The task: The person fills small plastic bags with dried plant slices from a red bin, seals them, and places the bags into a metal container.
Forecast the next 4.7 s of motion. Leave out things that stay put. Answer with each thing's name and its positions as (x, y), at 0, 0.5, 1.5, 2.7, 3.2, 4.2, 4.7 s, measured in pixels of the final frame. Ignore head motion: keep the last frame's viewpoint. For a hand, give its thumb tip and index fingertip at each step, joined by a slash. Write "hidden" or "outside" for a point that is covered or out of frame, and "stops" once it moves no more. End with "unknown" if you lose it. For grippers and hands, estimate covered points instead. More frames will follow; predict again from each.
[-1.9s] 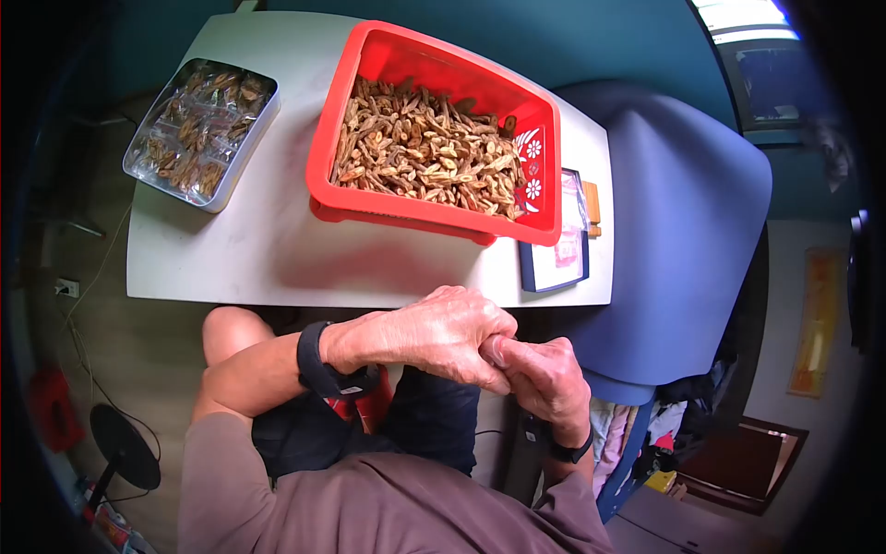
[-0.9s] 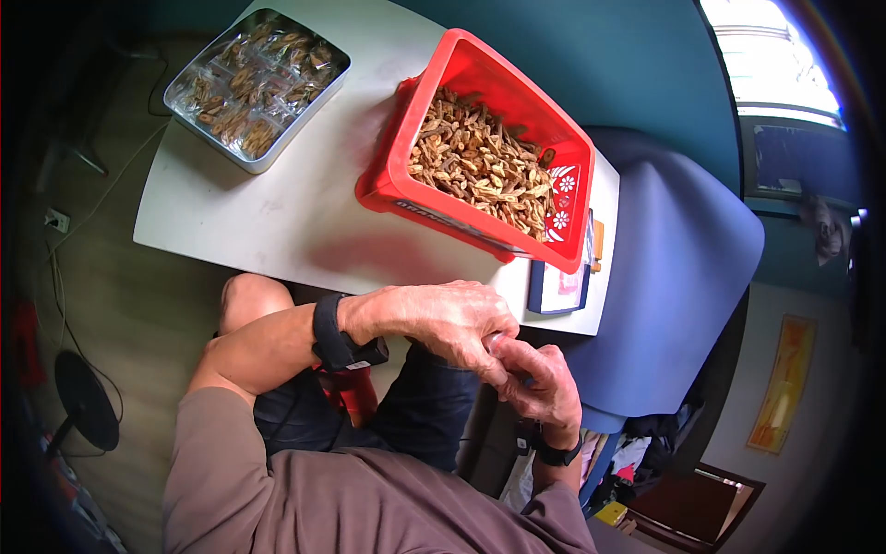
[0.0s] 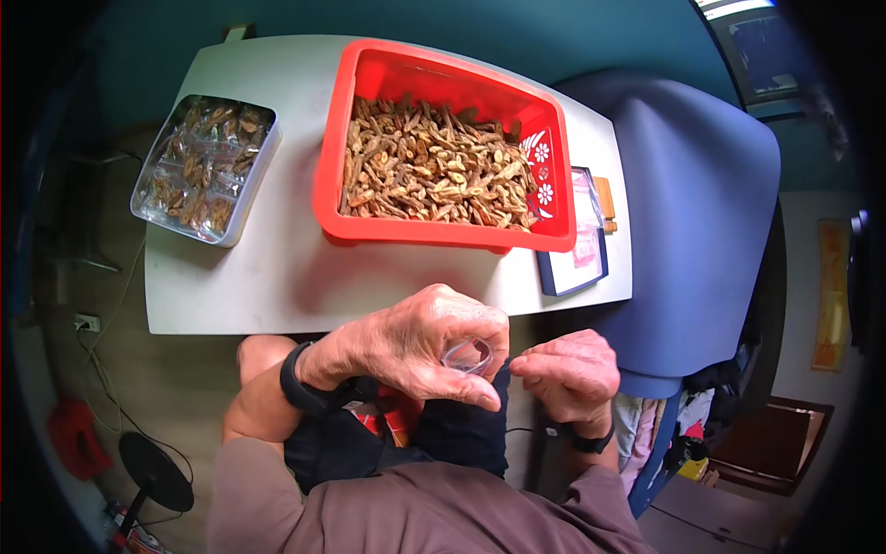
small clear zip bag: (467, 356) (434, 302) (409, 289) (394, 255) (415, 195) (438, 197) (438, 186)
short pale dried plant slice: hidden hidden hidden (464, 131) (508, 148) (453, 176) hidden
left hand: (486, 410)/(479, 374) (487, 332)/(457, 288) (469, 322)/(433, 270) (460, 277)/(418, 249) (479, 212)/(440, 192) (470, 201)/(447, 187) (452, 200)/(443, 178)
right hand: (518, 367)/(521, 366) (468, 203)/(451, 181) (394, 157)/(388, 147) (470, 142)/(480, 128) (518, 140)/(525, 140) (459, 179)/(482, 176) (452, 185)/(460, 160)

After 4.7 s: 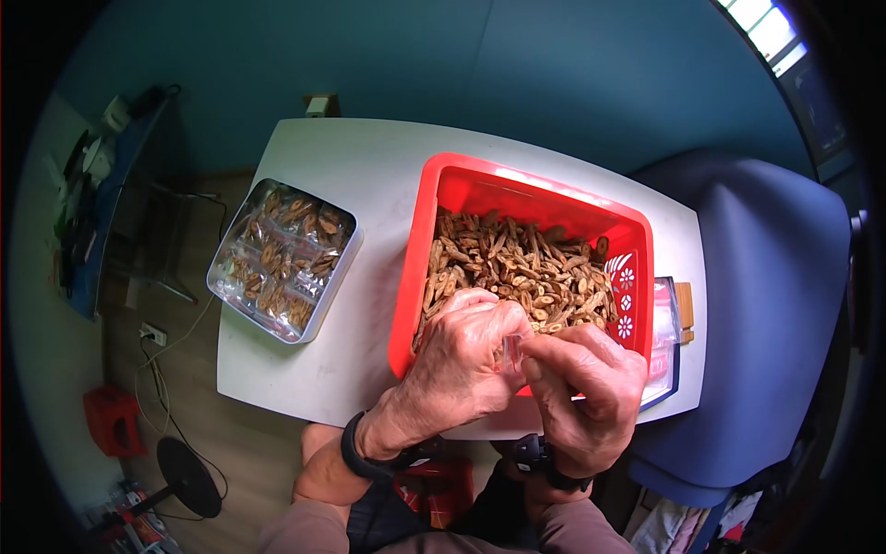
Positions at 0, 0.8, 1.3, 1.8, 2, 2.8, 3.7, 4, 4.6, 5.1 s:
small clear zip bag: (512, 356) (503, 346) (503, 360) (503, 365) (499, 367) (502, 366) (349, 330) (312, 311) (302, 311) (381, 326)
left hand: (525, 361)/(519, 343) (519, 364)/(509, 343) (514, 381)/(510, 362) (510, 391)/(509, 366) (511, 399)/(513, 365) (512, 401)/(508, 368) (425, 347)/(394, 345) (382, 312)/(353, 310) (371, 309)/(339, 312) (445, 333)/(414, 335)
right hand: (525, 362)/(536, 342) (529, 367)/(514, 343) (520, 388)/(508, 373) (511, 389)/(512, 378) (516, 388)/(515, 375) (520, 394)/(504, 382) (538, 421)/(524, 401) (549, 377)/(536, 359) (459, 300)/(444, 274) (496, 284)/(493, 281)

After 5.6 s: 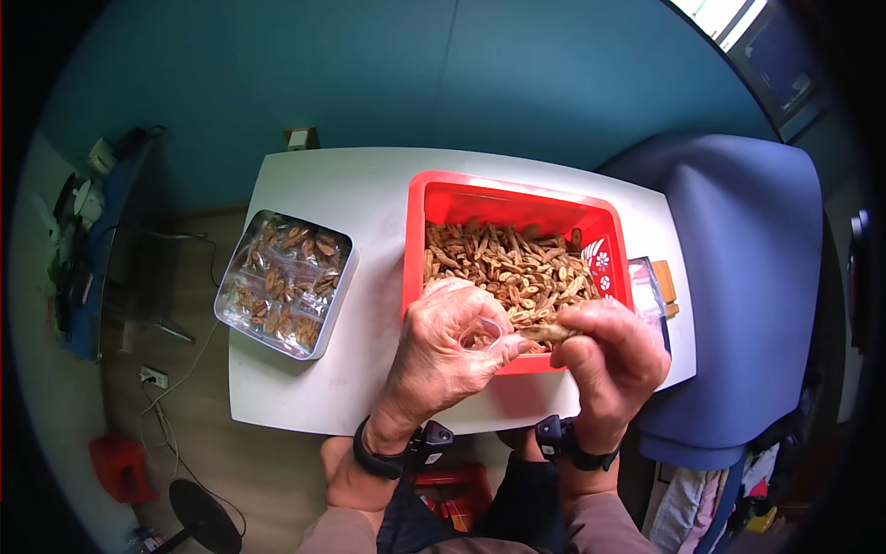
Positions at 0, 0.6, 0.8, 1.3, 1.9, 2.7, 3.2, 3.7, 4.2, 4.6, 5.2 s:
small clear zip bag: (479, 335) (496, 348) (493, 347) (494, 338) (495, 336) (372, 312) (335, 309) (331, 312) (374, 316) (444, 333) (482, 342)
brown dried plant slice: (545, 332) (506, 343) (501, 344) hidden hidden hidden hidden hidden hidden hidden hidden
long dried plant slice: hidden hidden hidden hidden hidden hidden hidden hidden (482, 262) (507, 319) (541, 325)
left hand: (522, 341)/(492, 334) (517, 347)/(513, 339) (509, 345)/(510, 338) (503, 340)/(504, 335) (503, 344)/(504, 335) (430, 293)/(402, 300) (389, 294)/(361, 305) (379, 300)/(353, 307) (425, 310)/(393, 316) (487, 326)/(466, 327) (520, 335)/(509, 332)
right hand: (556, 337)/(568, 314) (520, 351)/(525, 329) (517, 354)/(514, 333) (518, 359)/(504, 333) (519, 362)/(497, 335) (518, 347)/(509, 330) (502, 294)/(484, 279) (447, 259)/(447, 254) (497, 247)/(493, 248) (539, 310)/(538, 302) (560, 317)/(568, 317)

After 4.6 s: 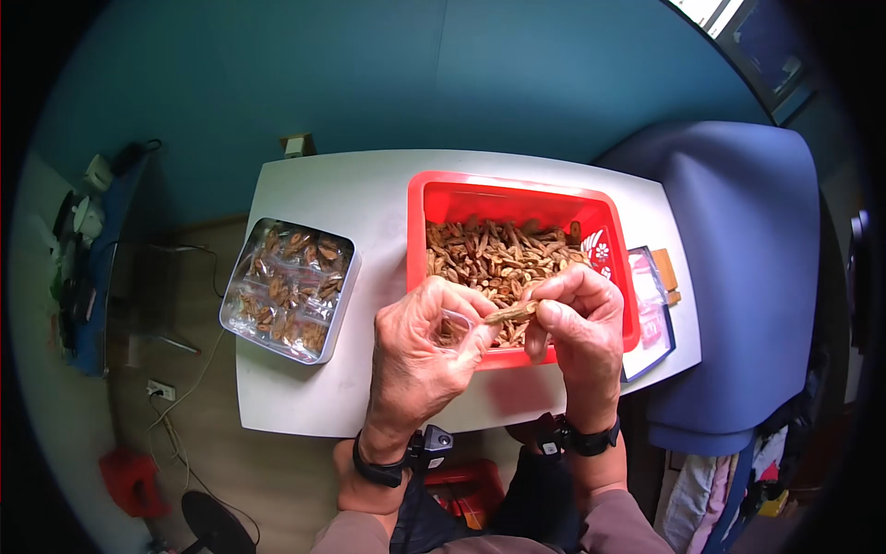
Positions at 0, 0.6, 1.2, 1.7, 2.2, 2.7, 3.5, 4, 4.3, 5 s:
small clear zip bag: (450, 330) (487, 337) (479, 337) (487, 340) (484, 335) (491, 340) (486, 332) (504, 342) (517, 348) (513, 344)
long dried plant slice: (511, 313) (544, 317) (529, 316) (529, 321) (529, 319) (537, 330) (530, 325) (553, 335) (532, 340) (522, 335)
left hand: (491, 321)/(471, 323) (524, 328)/(513, 326) (517, 329)/(505, 326) (520, 331)/(510, 328) (523, 329)/(507, 326) (525, 341)/(514, 337) (521, 335)/(506, 332) (518, 346)/(513, 338) (526, 355)/(529, 339) (529, 344)/(520, 335)
right hand: (542, 303)/(540, 295) (563, 309)/(571, 309) (535, 321)/(540, 301) (537, 322)/(551, 328) (540, 320)/(545, 307) (546, 326)/(552, 320) (544, 327)/(549, 312) (566, 340)/(582, 326) (546, 345)/(556, 333) (531, 343)/(539, 328)

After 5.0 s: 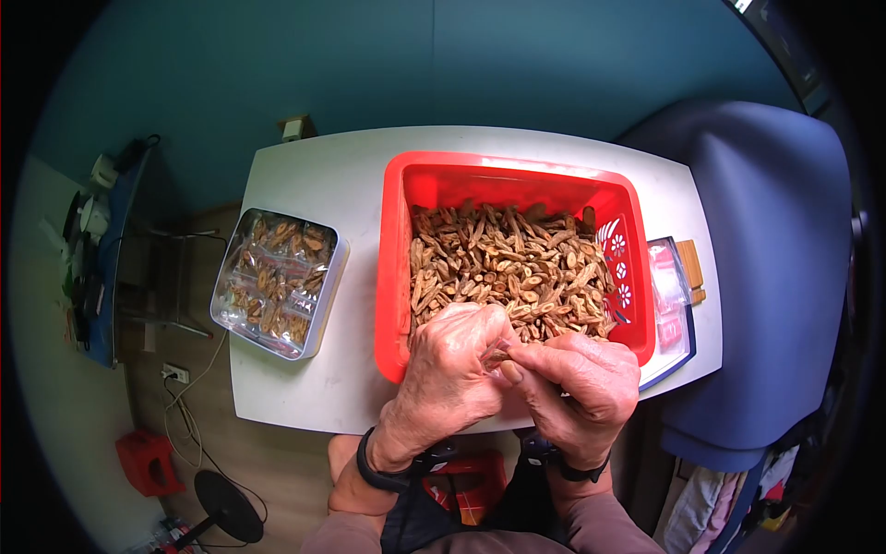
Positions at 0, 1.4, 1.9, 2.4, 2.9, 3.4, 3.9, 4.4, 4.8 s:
small clear zip bag: (496, 357) (507, 357) (504, 334) (500, 330) (507, 353) (507, 358) (512, 362) (515, 383) (511, 385)
left hand: (516, 358)/(503, 348) (501, 366)/(517, 345) (495, 325)/(502, 326) (495, 326)/(501, 325) (503, 340)/(501, 339) (505, 341)/(498, 343) (505, 347)/(504, 342) (499, 379)/(503, 369) (492, 364)/(492, 360)
right hand: (510, 364)/(517, 350) (515, 355)/(529, 353) (521, 347)/(537, 304) (517, 336)/(525, 327) (515, 336)/(530, 330) (521, 346)/(525, 330) (525, 350)/(530, 349) (525, 367)/(532, 365) (512, 362)/(520, 359)

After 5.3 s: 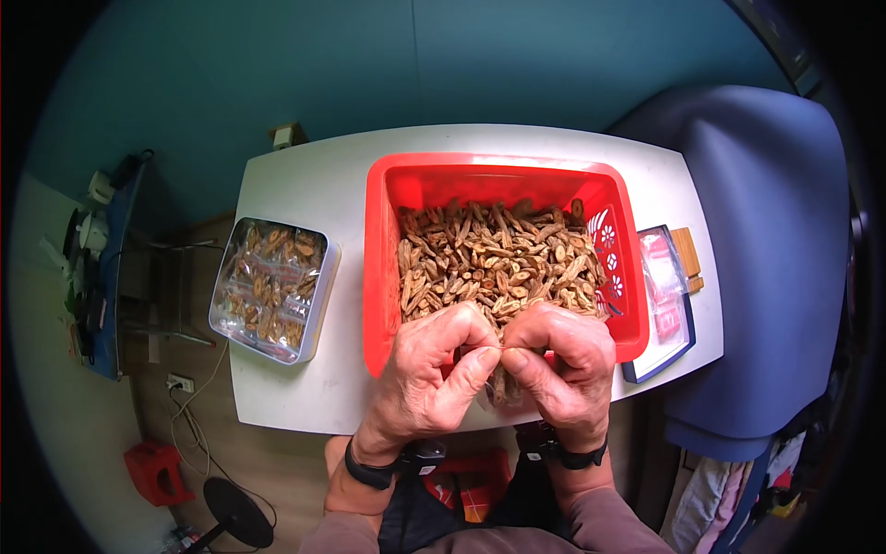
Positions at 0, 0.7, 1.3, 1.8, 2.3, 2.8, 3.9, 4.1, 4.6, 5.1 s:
small clear zip bag: (503, 379) (511, 372) (510, 360) (514, 352) (496, 344) (506, 336) (509, 343) (505, 347) (512, 344) (512, 345)
left hand: (505, 356)/(484, 357) (497, 350)/(493, 353) (478, 341)/(476, 348) (499, 341)/(498, 333) (472, 326)/(473, 331) (508, 362)/(500, 322) (488, 356)/(465, 289) (492, 365)/(467, 285) (502, 364)/(482, 290) (499, 375)/(469, 297)
right hand: (498, 356)/(512, 352) (514, 342)/(516, 345) (523, 335)/(526, 338) (529, 328)/(528, 330) (497, 349)/(498, 319) (518, 330)/(517, 327) (507, 347)/(505, 332) (507, 351)/(506, 338) (516, 341)/(514, 331) (516, 362)/(522, 304)

